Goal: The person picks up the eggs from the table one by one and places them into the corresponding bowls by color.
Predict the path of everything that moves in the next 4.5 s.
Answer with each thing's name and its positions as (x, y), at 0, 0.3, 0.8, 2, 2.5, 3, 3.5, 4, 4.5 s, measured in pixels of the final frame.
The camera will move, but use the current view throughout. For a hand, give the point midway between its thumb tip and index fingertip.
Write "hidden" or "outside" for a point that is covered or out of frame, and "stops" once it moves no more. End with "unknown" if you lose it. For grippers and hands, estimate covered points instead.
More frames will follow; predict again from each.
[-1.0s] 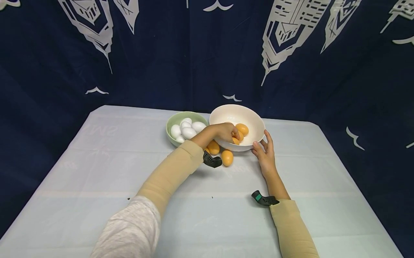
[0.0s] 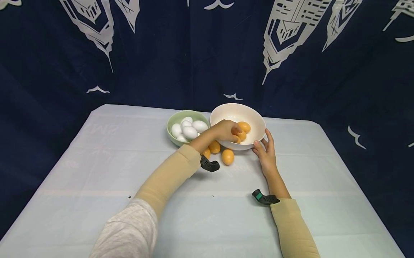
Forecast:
left hand: (244, 137) (245, 133) (244, 134) (225, 144) (218, 147) (208, 150) (209, 153) stops

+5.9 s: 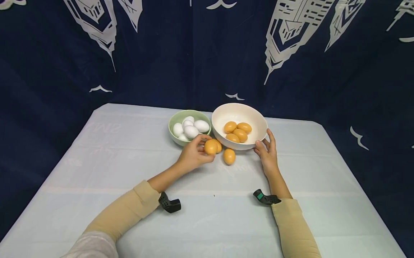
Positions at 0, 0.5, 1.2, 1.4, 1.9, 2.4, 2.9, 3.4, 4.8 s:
orange egg: (211, 147) (218, 138) (227, 128) (229, 126) (232, 124) (234, 126) (235, 127) stops
left hand: (217, 148) (225, 139) (233, 129) (236, 127) (238, 125) stops

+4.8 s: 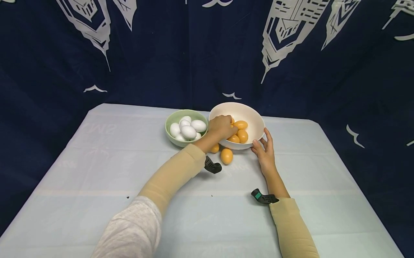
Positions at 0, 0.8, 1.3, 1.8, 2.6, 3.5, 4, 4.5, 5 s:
left hand: (238, 126) (235, 123) (230, 124) (222, 125) (218, 139) (218, 146) stops

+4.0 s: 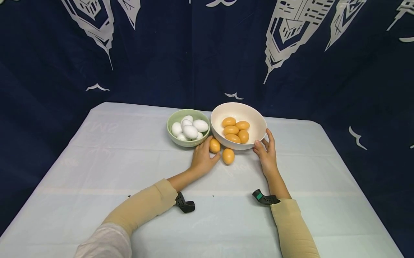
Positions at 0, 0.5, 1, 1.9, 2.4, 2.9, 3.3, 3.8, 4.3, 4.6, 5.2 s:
orange egg: (215, 145) (215, 146) (214, 147) (213, 145) (214, 141) (216, 129) (218, 123) (223, 122) (227, 124) (228, 125) (230, 129)
left hand: (220, 144) (221, 144) (221, 145) (219, 144) (221, 139) (223, 129) (225, 123) (230, 122) (233, 125) (234, 126) (235, 129)

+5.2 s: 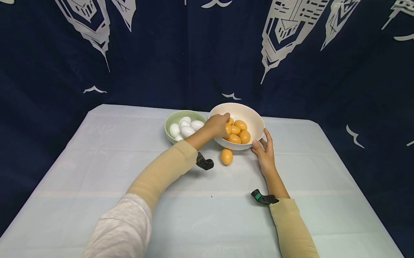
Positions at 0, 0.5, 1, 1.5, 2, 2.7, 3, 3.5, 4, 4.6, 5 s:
left hand: (232, 129) (232, 131) (231, 133) (231, 133) (234, 128) (234, 128) (233, 131) (230, 138) (228, 148) (230, 157) (232, 159)

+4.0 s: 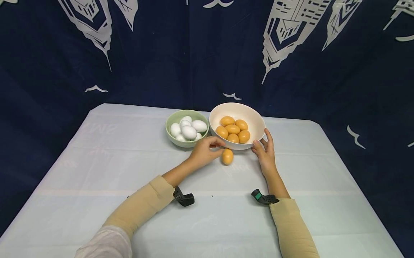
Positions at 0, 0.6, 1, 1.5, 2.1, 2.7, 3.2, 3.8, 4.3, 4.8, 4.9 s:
orange egg: (227, 156) (227, 156) (227, 156) (227, 156) (227, 156) (228, 156) (227, 151) (227, 139) (226, 127) (225, 121) (225, 120)
left hand: (229, 148) (231, 157) (233, 159) (234, 158) (233, 158) (235, 158) (234, 153) (233, 141) (233, 128) (232, 122) (233, 121)

